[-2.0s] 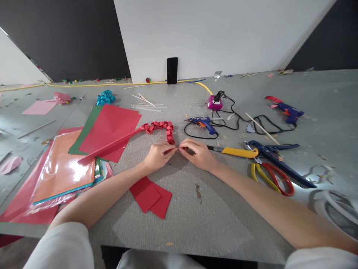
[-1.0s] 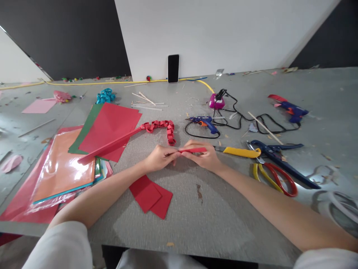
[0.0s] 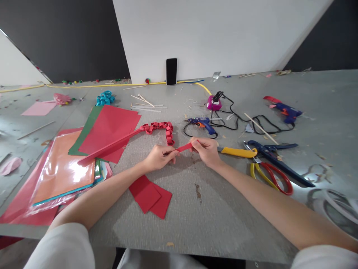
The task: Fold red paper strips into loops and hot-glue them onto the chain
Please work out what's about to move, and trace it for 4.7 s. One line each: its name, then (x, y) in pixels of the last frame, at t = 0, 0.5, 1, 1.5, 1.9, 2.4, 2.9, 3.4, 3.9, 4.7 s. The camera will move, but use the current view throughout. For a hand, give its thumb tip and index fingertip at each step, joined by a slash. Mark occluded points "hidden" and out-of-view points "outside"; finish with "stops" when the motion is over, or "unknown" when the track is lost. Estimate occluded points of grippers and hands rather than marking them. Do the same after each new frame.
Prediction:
short red paper strip: (185, 147) (190, 147) (190, 136) (185, 140) (188, 138) (188, 138) (201, 135) (181, 148) (177, 156) (177, 156)
red paper chain: (164, 126) (164, 126) (164, 125) (164, 127) (165, 127) (165, 128) (164, 129) (162, 130) (162, 134) (161, 134)
left hand: (179, 152)/(176, 160) (179, 153)/(176, 161) (167, 148)/(171, 144) (170, 148)/(173, 149) (172, 147)/(175, 149) (172, 147)/(174, 148) (176, 148)/(173, 146) (175, 146)/(168, 149) (180, 155)/(174, 152) (178, 152)/(176, 151)
right hand: (191, 141)/(191, 152) (182, 147)/(181, 155) (185, 138)/(183, 140) (182, 142)/(179, 143) (183, 140)/(181, 144) (182, 141)/(183, 148) (194, 137)/(193, 143) (178, 152)/(187, 158) (182, 150)/(181, 147) (202, 125)/(205, 123)

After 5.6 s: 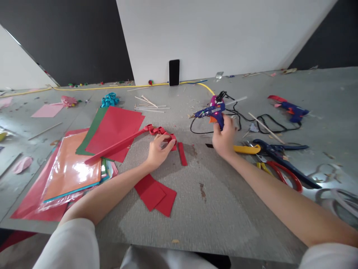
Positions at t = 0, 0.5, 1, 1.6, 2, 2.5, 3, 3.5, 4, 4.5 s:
blue glue gun with orange trigger: (213, 111) (217, 108) (221, 106) (204, 121) (204, 121) (204, 120) (205, 117) (215, 110) (209, 119) (204, 126)
right hand: (216, 123)/(218, 115) (218, 120)/(217, 115) (220, 120)/(224, 114) (210, 125)/(212, 117) (208, 127)/(208, 122) (208, 126)/(207, 122) (209, 125)/(210, 120) (211, 122)/(215, 120) (205, 130)/(205, 126) (195, 135)/(201, 137)

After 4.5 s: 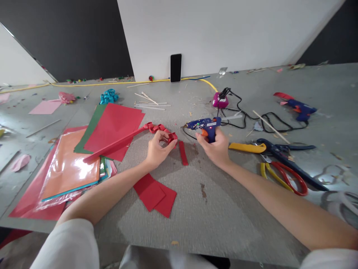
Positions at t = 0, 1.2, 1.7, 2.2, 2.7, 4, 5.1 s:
blue glue gun with orange trigger: (206, 125) (198, 129) (198, 129) (199, 128) (202, 128) (208, 116) (213, 119)
left hand: (176, 140)/(168, 139) (176, 141)/(171, 133) (176, 141)/(172, 133) (176, 140)/(172, 133) (174, 139)/(172, 133) (175, 140)/(171, 135) (182, 149)/(179, 140)
right hand: (197, 134)/(203, 135) (192, 138)/(199, 139) (193, 138)/(199, 139) (193, 138)/(201, 139) (195, 137)/(201, 138) (201, 125)/(210, 124) (188, 142)/(185, 138)

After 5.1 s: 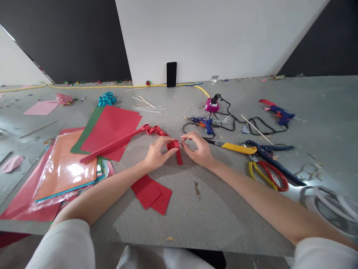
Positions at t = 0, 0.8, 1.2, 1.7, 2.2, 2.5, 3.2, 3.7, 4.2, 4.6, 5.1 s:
left hand: (177, 149)/(174, 141) (174, 150)/(179, 149) (177, 152)/(179, 151) (177, 152)/(179, 152) (177, 152)/(179, 152) (177, 152)/(178, 153) (178, 153)/(178, 152) (178, 153)/(178, 152) (177, 153)/(178, 153) (178, 153)/(179, 154) (177, 150)/(177, 147)
right hand: (182, 143)/(180, 139) (182, 151)/(180, 149) (182, 154)/(179, 151) (181, 153)/(178, 150) (181, 155)/(178, 152) (181, 155)/(178, 153) (182, 155)/(177, 153) (181, 155)/(177, 153) (181, 156)/(177, 154) (181, 156)/(177, 155) (182, 152)/(181, 150)

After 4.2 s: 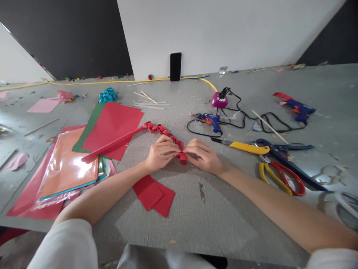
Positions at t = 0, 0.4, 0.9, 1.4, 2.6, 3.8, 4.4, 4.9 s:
left hand: (181, 152)/(182, 153) (181, 153)/(182, 154) (181, 150)/(180, 146) (186, 160)/(179, 150) (183, 154)/(183, 145) (184, 156)/(182, 147) (180, 152)/(183, 151) (181, 153)/(182, 154)
right hand: (184, 156)/(181, 154) (185, 156)/(180, 155) (186, 152)/(185, 150) (186, 153)/(185, 150) (184, 152)/(183, 146) (188, 149)/(183, 147) (186, 155)/(182, 153) (185, 156)/(182, 153)

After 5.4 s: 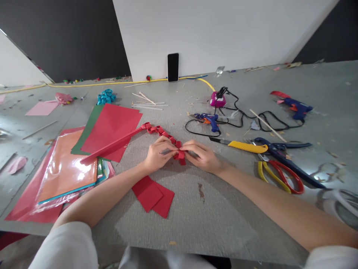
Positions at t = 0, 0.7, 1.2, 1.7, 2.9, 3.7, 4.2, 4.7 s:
short red paper strip: (182, 160) (182, 160) (181, 154) (182, 154) (184, 142) (189, 137) (187, 143) (187, 143)
blue glue gun with orange trigger: (210, 119) (210, 119) (210, 119) (210, 119) (210, 119) (210, 119) (210, 119) (203, 113)
left hand: (178, 151)/(177, 152) (172, 143)/(170, 144) (165, 134)/(161, 134) (167, 136)/(170, 134) (169, 140)/(173, 137) (174, 141)/(169, 133) (176, 143)/(174, 134) (175, 142)/(172, 133)
right hand: (184, 155)/(178, 151) (183, 147)/(179, 143) (177, 151)/(175, 141) (181, 144)/(177, 144) (191, 137)/(192, 136) (198, 131)/(194, 133) (209, 124)/(215, 122) (207, 124)/(209, 117)

